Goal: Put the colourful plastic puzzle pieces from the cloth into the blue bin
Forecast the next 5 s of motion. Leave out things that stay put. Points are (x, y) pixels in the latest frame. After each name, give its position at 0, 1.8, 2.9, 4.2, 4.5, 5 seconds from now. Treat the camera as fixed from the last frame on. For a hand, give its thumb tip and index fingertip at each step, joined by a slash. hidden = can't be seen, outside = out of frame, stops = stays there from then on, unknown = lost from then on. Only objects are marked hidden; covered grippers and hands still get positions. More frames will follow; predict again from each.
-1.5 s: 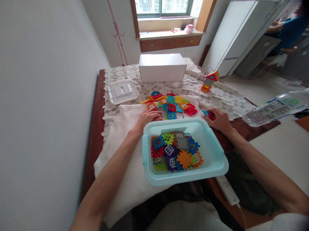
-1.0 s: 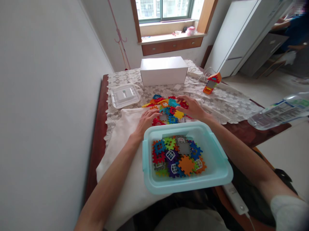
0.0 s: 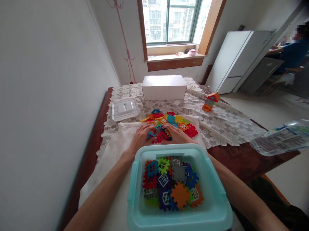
blue and red puzzle pieces: (167, 133) (164, 135) (168, 132) (170, 133) (168, 131) (175, 122)
light blue triangular puzzle pieces: (151, 135) (153, 138) (151, 133) (147, 133) (145, 132) (144, 132)
left hand: (154, 137)/(156, 129) (157, 138)/(159, 135) (156, 134)/(150, 133) (154, 131)/(150, 130) (153, 131)/(150, 132) (154, 129)/(149, 130)
right hand: (163, 140)/(160, 129) (162, 139)/(158, 135) (166, 135)/(162, 128) (167, 137)/(162, 127) (167, 134)/(164, 129) (171, 123)/(173, 122)

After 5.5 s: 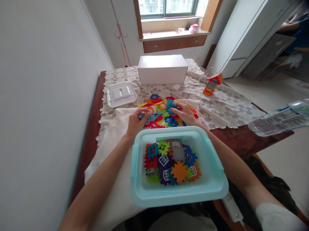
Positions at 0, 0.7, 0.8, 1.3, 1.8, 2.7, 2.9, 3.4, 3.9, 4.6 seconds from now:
blue and red puzzle pieces: (173, 106) (170, 118) (170, 119) (170, 118) (171, 117) (178, 111) (179, 110) (185, 130) (188, 172) (188, 172)
light blue triangular puzzle pieces: (142, 116) (139, 116) (139, 116) (141, 116) (139, 116) (144, 112) (144, 110) (163, 148) (171, 175) (171, 175)
left hand: (151, 113)/(149, 112) (147, 109)/(147, 116) (146, 109)/(146, 116) (150, 113)/(146, 116) (147, 110)/(143, 116) (146, 110)/(143, 109) (141, 107)/(140, 107) (160, 139)/(164, 122) (151, 120)/(151, 110) (138, 120)/(142, 115)
right hand: (169, 109)/(170, 110) (167, 126)/(161, 117) (167, 125)/(162, 120) (170, 125)/(166, 120) (169, 124)/(168, 119) (175, 113)/(175, 110) (175, 113)/(176, 110) (202, 118)/(180, 119) (163, 125)/(162, 116) (164, 119)/(161, 118)

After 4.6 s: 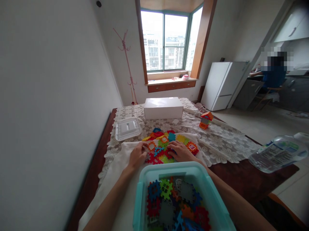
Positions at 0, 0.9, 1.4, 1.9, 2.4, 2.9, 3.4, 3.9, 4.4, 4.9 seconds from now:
grey window and red puzzle pieces: (146, 153) (148, 156) (145, 151) (152, 156) hidden hidden hidden hidden hidden hidden
green window and red puzzle pieces: (167, 157) (162, 157) (166, 151) (185, 144) hidden hidden hidden (166, 183) stops
orange window and blue puzzle pieces: hidden hidden hidden hidden hidden hidden hidden (168, 148) (169, 148) (175, 140)
left hand: (143, 153)/(148, 148) (154, 161)/(154, 155) (150, 151)/(149, 148) (152, 154)/(152, 146) (154, 143)/(155, 148) (155, 156)/(156, 150) (155, 149)/(155, 148) (152, 148)/(151, 144) (155, 154)/(155, 149) (153, 151)/(153, 151)
right hand: (168, 152)/(165, 151) (161, 167)/(156, 160) (162, 159)/(159, 152) (192, 140)/(178, 139) (171, 147)/(164, 147) (164, 154)/(160, 147) (163, 157)/(161, 148) (164, 153)/(163, 148) (166, 151)/(163, 149) (171, 138)/(170, 137)

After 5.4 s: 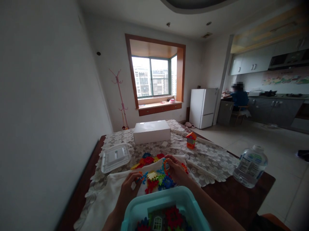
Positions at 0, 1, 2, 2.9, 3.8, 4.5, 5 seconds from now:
light blue puzzle piece: (144, 178) hidden outside outside outside hidden hidden
orange window and blue puzzle pieces: (165, 167) hidden (158, 226) (158, 226) (158, 226) (158, 226) hidden
red and yellow puzzle pieces: hidden hidden (148, 184) (149, 187) (149, 185) (143, 189) outside
yellow and light blue puzzle pieces: hidden hidden (163, 168) (169, 164) (169, 164) (172, 181) (169, 218)
left hand: (141, 178)/(142, 178) (158, 217)/(161, 196) (149, 191)/(152, 186) (149, 193)/(149, 188) (149, 195)/(148, 188) (134, 198)/(137, 189) (143, 176)/(142, 173)
right hand: (168, 159)/(166, 158) (155, 186)/(152, 178) (160, 168)/(159, 169) (165, 165)/(163, 162) (171, 173)/(170, 170) (180, 180)/(169, 176) (163, 174)/(163, 160)

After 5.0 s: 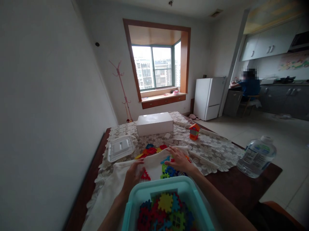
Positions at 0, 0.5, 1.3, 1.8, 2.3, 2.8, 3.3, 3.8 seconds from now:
yellow and red puzzle pieces: (141, 155) (143, 154) (154, 211) (146, 222) stops
red window and yellow puzzle pieces: hidden (161, 148) (161, 148) (160, 150) (162, 143) (162, 188) (164, 210) (164, 210)
left hand: (145, 166)/(144, 163) (145, 157)/(142, 150) (154, 196)/(156, 186) (146, 158)/(148, 152) (149, 155)/(146, 150) (147, 154)/(146, 151) (150, 157)/(148, 157) (148, 157)/(148, 155)
right hand: (165, 163)/(165, 151) (164, 165)/(161, 163) unknown

